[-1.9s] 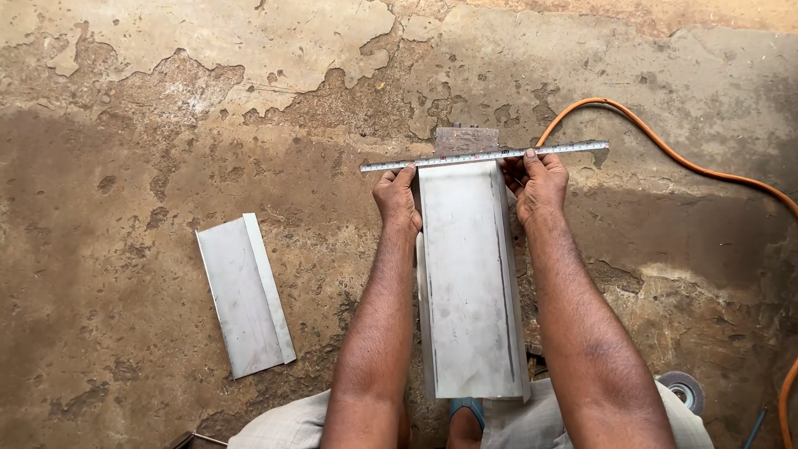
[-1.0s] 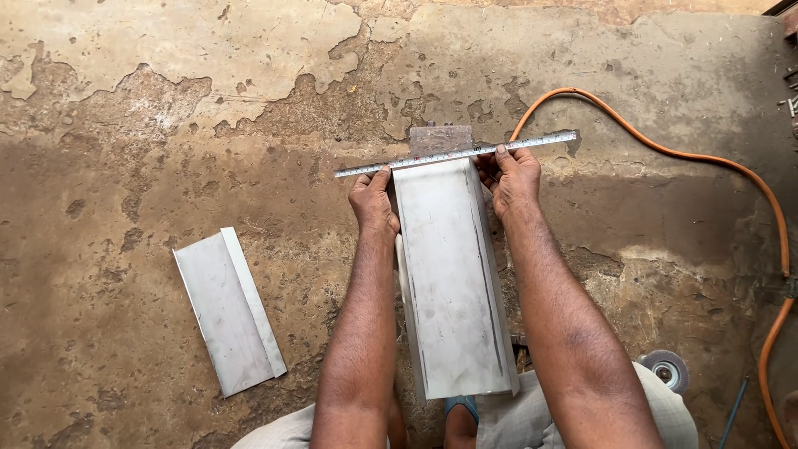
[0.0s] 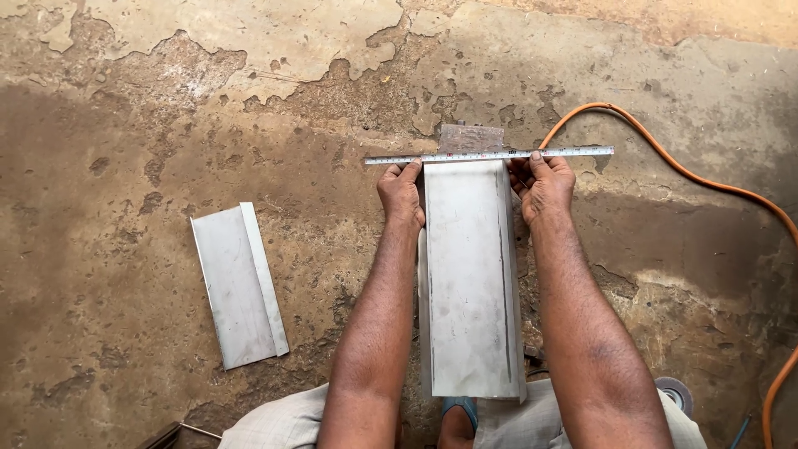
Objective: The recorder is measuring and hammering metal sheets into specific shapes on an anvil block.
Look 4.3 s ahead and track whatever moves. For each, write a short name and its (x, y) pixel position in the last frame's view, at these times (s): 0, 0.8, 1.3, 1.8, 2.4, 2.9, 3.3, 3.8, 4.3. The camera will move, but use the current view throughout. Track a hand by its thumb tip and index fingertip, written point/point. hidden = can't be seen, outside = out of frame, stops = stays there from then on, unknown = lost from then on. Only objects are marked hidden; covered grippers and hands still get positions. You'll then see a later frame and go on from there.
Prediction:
bent grey metal sheet: (471, 279) (470, 279) (471, 276) (467, 275) (468, 256) (451, 233) (464, 243) (449, 256) (461, 252)
steel measuring strip: (489, 156) (486, 155) (489, 153) (659, 121) (504, 144) (518, 154) (546, 214) (534, 249) (552, 246)
left hand: (416, 161)/(414, 165) (415, 162)/(412, 164) (417, 160)/(413, 161) (428, 168)/(412, 164) (420, 160)/(401, 156) (412, 161)/(389, 147) (415, 211)/(394, 204) (390, 221)/(375, 218) (402, 216)/(384, 210)
right hand: (536, 153)/(531, 154) (535, 152)/(531, 153) (535, 150)/(532, 151) (680, 104)/(700, 88) (487, 168)/(506, 173) (499, 183)/(519, 173) (510, 227)/(539, 226) (504, 231)/(522, 229) (511, 227)/(538, 225)

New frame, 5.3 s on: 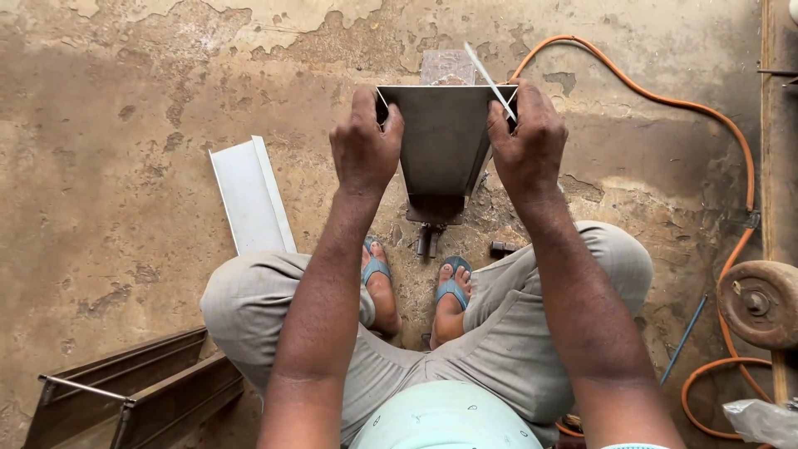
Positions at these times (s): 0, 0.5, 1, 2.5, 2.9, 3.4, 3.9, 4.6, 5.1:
bent grey metal sheet: (445, 137) (444, 144) (443, 142) (422, 155) (365, 239) (404, 229) (448, 184) (467, 161) (442, 155)
steel measuring strip: (509, 110) (511, 108) (514, 122) (542, 177) (609, 134) (585, 121) (581, 102) (513, 101) (492, 115)
left hand: (391, 106)/(378, 99) (396, 110)/(382, 102) (391, 102)/(375, 103) (304, 171)/(297, 162) (337, 190)/(331, 199) (395, 183)/(382, 182) (445, 141)/(450, 145) (458, 132)/(472, 113) (396, 140)/(359, 97)
right hand: (495, 105)/(509, 91) (501, 105)/(508, 98) (487, 117)/(509, 98) (548, 114)/(535, 139) (622, 103)/(593, 101) (665, 104)/(613, 102) (667, 100)/(617, 98) (582, 107)/(580, 100) (532, 110)/(529, 101)

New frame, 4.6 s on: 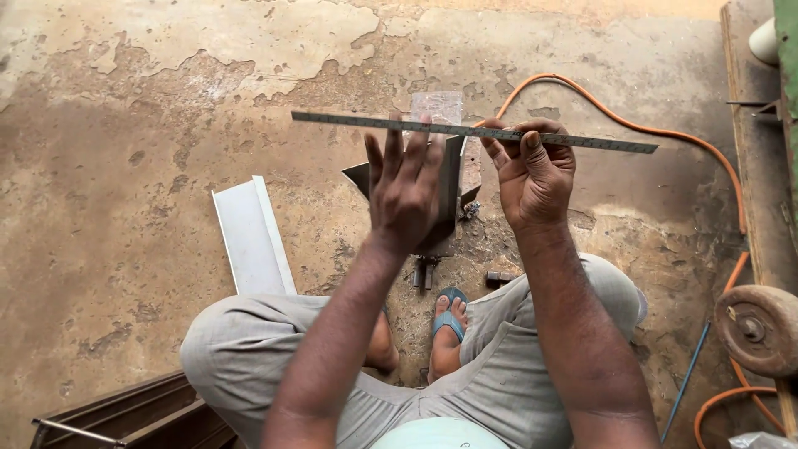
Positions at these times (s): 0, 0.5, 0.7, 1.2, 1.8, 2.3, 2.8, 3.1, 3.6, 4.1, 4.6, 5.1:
bent grey metal sheet: (439, 187) (416, 182) (429, 179) (405, 209) (348, 212) (373, 200) (353, 213) (345, 215) (343, 222) (350, 221) (354, 229) (357, 230)
steel measuring strip: (474, 132) (456, 145) (457, 149) (458, 157) (449, 146) (450, 154) (416, 150) (384, 153) (394, 168) (392, 163) (405, 172) (406, 173)
left hand: (429, 161)/(440, 143) (374, 170)/(341, 132) (412, 157)/(384, 119) (369, 179)/(360, 181) (359, 236)/(329, 239) (379, 217)/(356, 193) (352, 216)/(333, 189) (345, 216)/(324, 191) (330, 196)/(324, 182) (326, 185)/(334, 178) (335, 187)/(342, 183) (336, 190)/(340, 188)
right hand: (535, 135)/(532, 129) (490, 140)/(487, 132) (499, 142)/(496, 138) (501, 152)/(495, 147) (487, 135)/(480, 136) (476, 144)/(471, 146) (440, 139)/(438, 141) (410, 142)/(406, 142) (414, 152)/(408, 154) (391, 160)/(388, 160) (390, 170)/(391, 170) (393, 168)/(389, 171)

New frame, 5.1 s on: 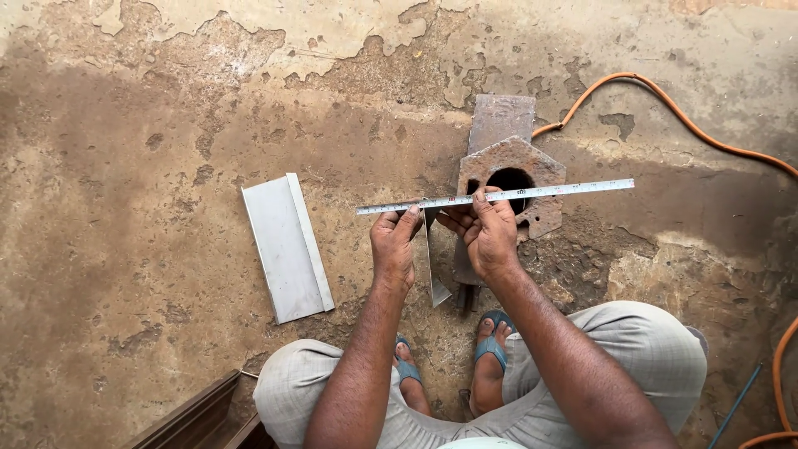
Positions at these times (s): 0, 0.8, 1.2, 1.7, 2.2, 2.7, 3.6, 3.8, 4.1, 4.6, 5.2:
bent grey metal sheet: (434, 253) (433, 254) (434, 253) (432, 255) (433, 254) (433, 251) (420, 232) (418, 228) (428, 228) (437, 219) (438, 206)
steel measuring strip: (495, 196) (493, 196) (491, 197) (491, 198) (490, 197) (491, 195) (516, 210) (514, 216) (515, 210) stops
left hand: (413, 208)/(415, 205) (413, 208)/(415, 209) (412, 207)/(414, 209) (414, 207)/(414, 210) (414, 206)/(414, 208) (414, 204)/(414, 207) (408, 221)/(399, 202) (411, 206)/(404, 204) (423, 209)/(421, 207) (432, 228)/(431, 223) (426, 218)/(425, 223)
right hand: (482, 191)/(476, 192) (483, 191)/(476, 192) (483, 192)/(475, 192) (483, 192)/(476, 194) (484, 192)/(475, 192) (484, 190)/(476, 192) (502, 204)/(490, 205) (499, 208)/(489, 208) (493, 208)/(487, 206) (490, 194)/(483, 196) (489, 203)/(486, 201)

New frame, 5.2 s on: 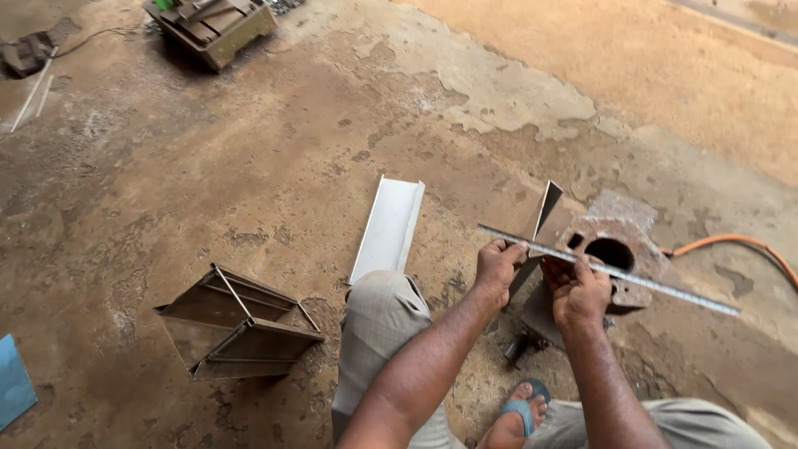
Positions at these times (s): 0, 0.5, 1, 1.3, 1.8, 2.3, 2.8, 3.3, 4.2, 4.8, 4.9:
steel measuring strip: (605, 269) (588, 257) (590, 255) (590, 256) (589, 257) (589, 256) (590, 257) (589, 255) (589, 255) (610, 258) (642, 258)
right hand: (582, 256)/(579, 254) (573, 247)/(564, 249) (574, 247)/(566, 248) (573, 247)/(566, 248) (573, 248)/(566, 248) (572, 248)/(562, 249) (573, 248)/(564, 250) (572, 248)/(561, 250) (572, 247)/(562, 249) (586, 245)/(586, 243) (624, 245)/(627, 239)

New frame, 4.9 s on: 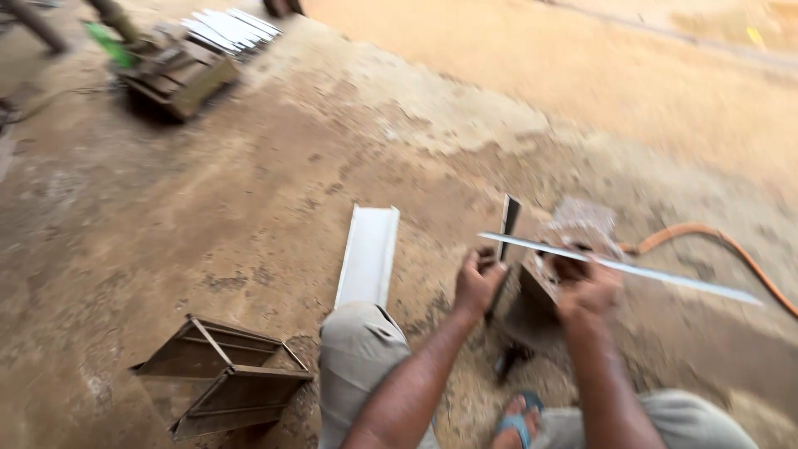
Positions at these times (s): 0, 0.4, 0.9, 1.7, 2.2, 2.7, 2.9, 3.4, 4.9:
bent grey metal sheet: (503, 253) (502, 262) (507, 257) (503, 282) (504, 270) (506, 270) (506, 269) (501, 271) (497, 285)
steel measuring strip: (611, 266) (613, 239) (505, 260) (512, 270) (502, 266) (501, 265) (500, 268) (500, 262) (491, 257)
left hand: (501, 263)/(493, 252) (503, 275)/(504, 267) (504, 278)/(508, 271) (504, 300)/(510, 288) (506, 297)/(512, 284) (500, 291)/(507, 283) (501, 291)/(506, 284) (495, 285)/(505, 280) (513, 282)/(496, 220)
right hand: (593, 254)/(595, 249) (584, 259)/(589, 254) (503, 287)/(505, 277) (501, 299)/(502, 288) (497, 297)/(505, 284) (495, 296)/(502, 286) (495, 296)/(504, 291) (491, 295)/(496, 285) (486, 315)/(492, 294)

